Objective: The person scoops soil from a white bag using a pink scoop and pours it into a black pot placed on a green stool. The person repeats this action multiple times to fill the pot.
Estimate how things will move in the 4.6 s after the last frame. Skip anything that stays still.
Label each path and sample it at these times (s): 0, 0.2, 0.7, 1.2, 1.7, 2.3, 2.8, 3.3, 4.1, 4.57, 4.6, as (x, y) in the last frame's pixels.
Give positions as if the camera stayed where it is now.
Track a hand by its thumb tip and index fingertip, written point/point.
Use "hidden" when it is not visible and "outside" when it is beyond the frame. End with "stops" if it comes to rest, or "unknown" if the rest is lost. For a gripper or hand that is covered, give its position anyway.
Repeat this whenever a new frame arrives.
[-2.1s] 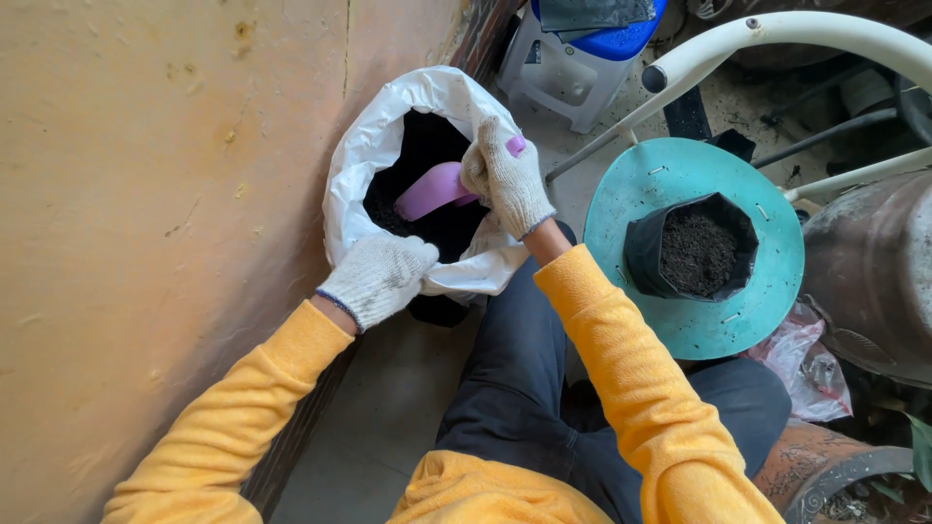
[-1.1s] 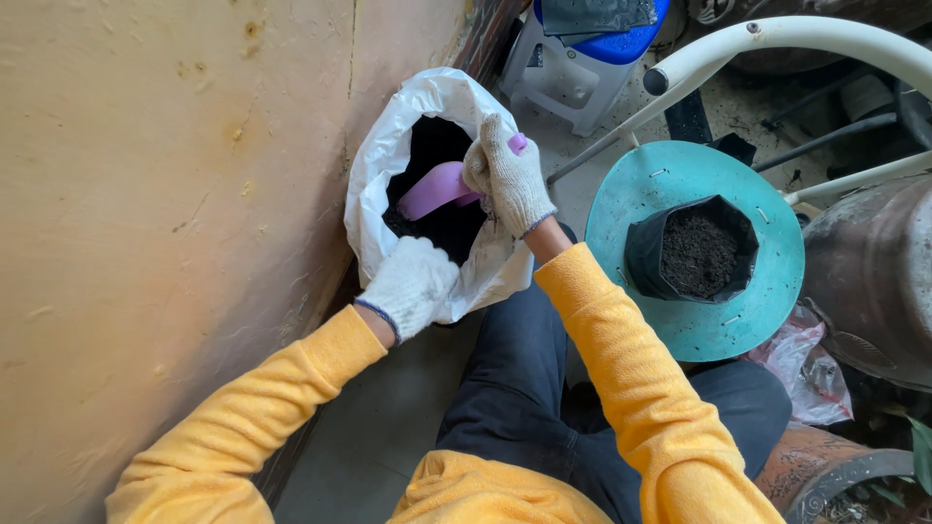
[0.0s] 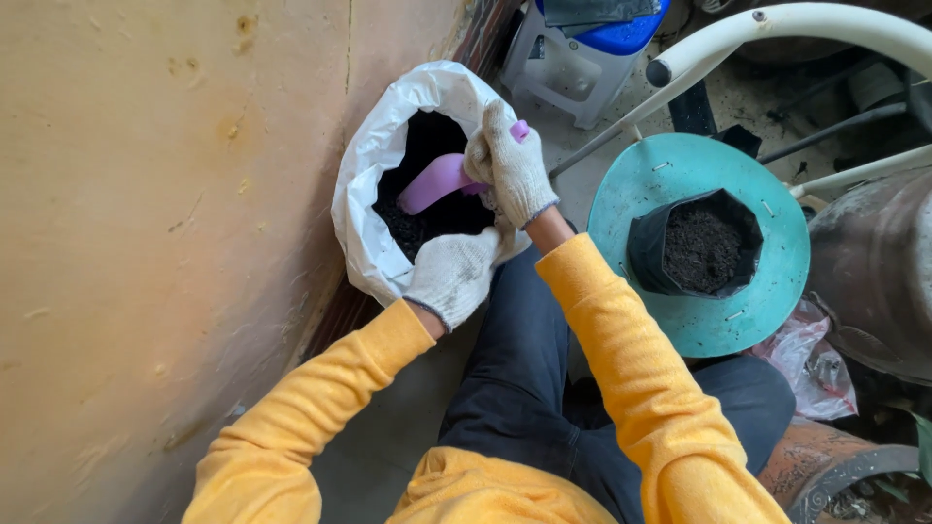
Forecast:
pink plastic scoop: (446, 176) (445, 177) (441, 185) (445, 171) (443, 213) (438, 209) (433, 189) (439, 202) (455, 204) (460, 220) (459, 220)
left hand: (492, 252)/(474, 258) (494, 243)/(486, 256) (392, 206)/(346, 164) (366, 177)/(352, 182) (363, 176)/(351, 181) (361, 174)/(352, 178) (362, 175)/(351, 182) (357, 177)/(347, 187) (362, 177)/(349, 170) stops
right hand: (493, 101)/(476, 160) (489, 105)/(469, 156) (494, 156)/(466, 169) (506, 106)/(478, 165) (439, 150)/(450, 202) (426, 145)/(442, 187) (435, 127)/(432, 166) (439, 137)/(434, 155) (476, 224)/(486, 161) (486, 233)/(486, 179) (488, 231)/(489, 180)

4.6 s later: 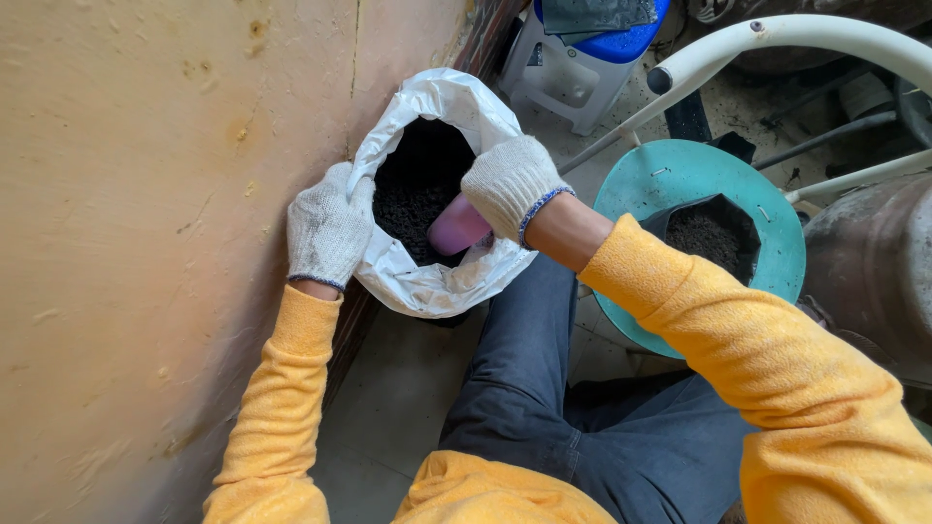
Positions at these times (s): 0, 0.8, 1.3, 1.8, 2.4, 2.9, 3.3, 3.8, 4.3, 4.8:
pink plastic scoop: (463, 223) (479, 198) (475, 207) (459, 205) (453, 202) (464, 201) (469, 200) (473, 203) (488, 205) (553, 216)
left hand: (369, 178)/(354, 171) (368, 180)/(355, 172) (371, 175)/(350, 170) (372, 166)/(357, 162) (370, 164)/(356, 156) (370, 164)/(354, 137) (373, 160)/(359, 129) (375, 158)/(359, 124) (399, 144)/(389, 110) (461, 148)/(454, 129)
right hand: (492, 234)/(493, 183) (501, 205)/(532, 194) (496, 208)/(522, 228) (477, 214)/(486, 236) (477, 218)/(482, 245) (490, 222)/(499, 255) (495, 223)/(511, 256) (500, 225)/(516, 258) (514, 225)/(530, 263) (582, 244)/(593, 285)

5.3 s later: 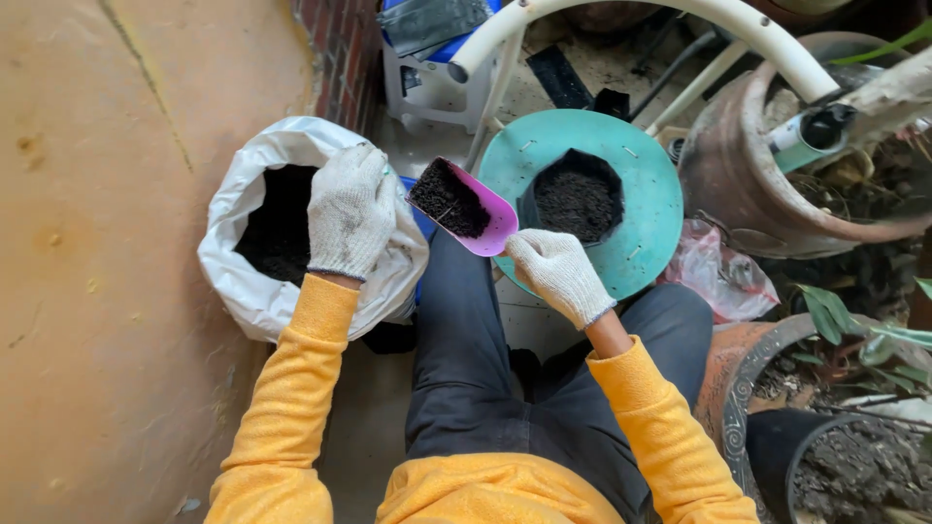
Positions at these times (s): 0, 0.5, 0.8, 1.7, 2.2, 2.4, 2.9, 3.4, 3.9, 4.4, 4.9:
pink plastic scoop: (473, 213) (583, 228) (617, 237) (635, 226) (642, 213) (645, 213) (640, 206) (640, 198) (647, 194) (645, 181) (628, 185)
left hand: (392, 173)/(385, 164) (492, 188)/(490, 179) (533, 193)/(531, 161) (554, 179)/(541, 148) (553, 177)/(540, 147) (552, 178)/(539, 148) (550, 176)/(541, 153) (540, 174)/(546, 161) stops
right hand: (504, 239)/(521, 276) (605, 260)/(611, 292) (636, 265)/(643, 300) (677, 249)/(675, 256) (746, 213)/(724, 228) (752, 210)/(733, 220) (743, 189)/(725, 192) (753, 154)/(722, 164) (755, 136)/(718, 154) (747, 124)/(711, 144) (714, 119)/(682, 146)

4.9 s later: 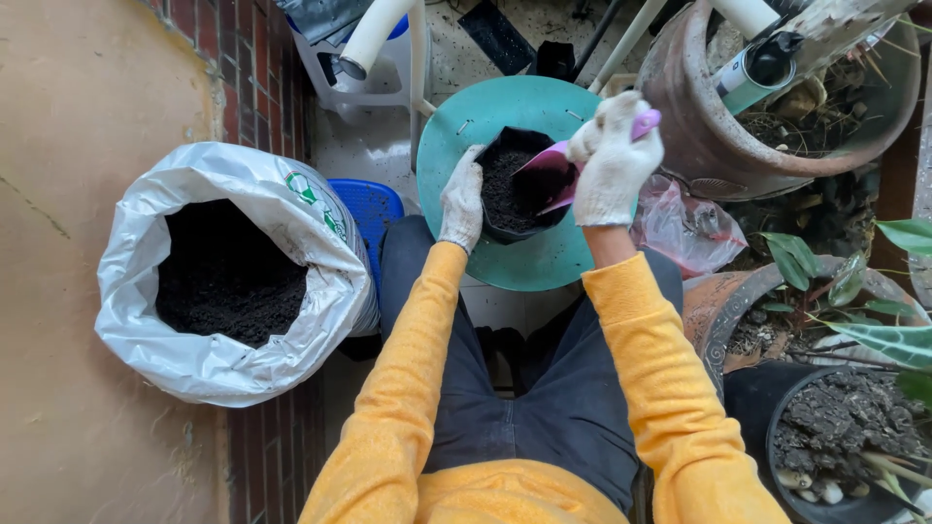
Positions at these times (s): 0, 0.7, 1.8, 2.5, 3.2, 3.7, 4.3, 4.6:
pink plastic scoop: (556, 173) (556, 163) (555, 151) (539, 176) (539, 176) (532, 161) (541, 145) (549, 150)
right hand: (638, 86)/(609, 120) (607, 70)/(583, 93) (631, 80)/(583, 121) (617, 97)/(576, 144) (605, 89)/(572, 133) (581, 77)/(554, 129) (590, 70)/(558, 119) (615, 76)/(580, 124)

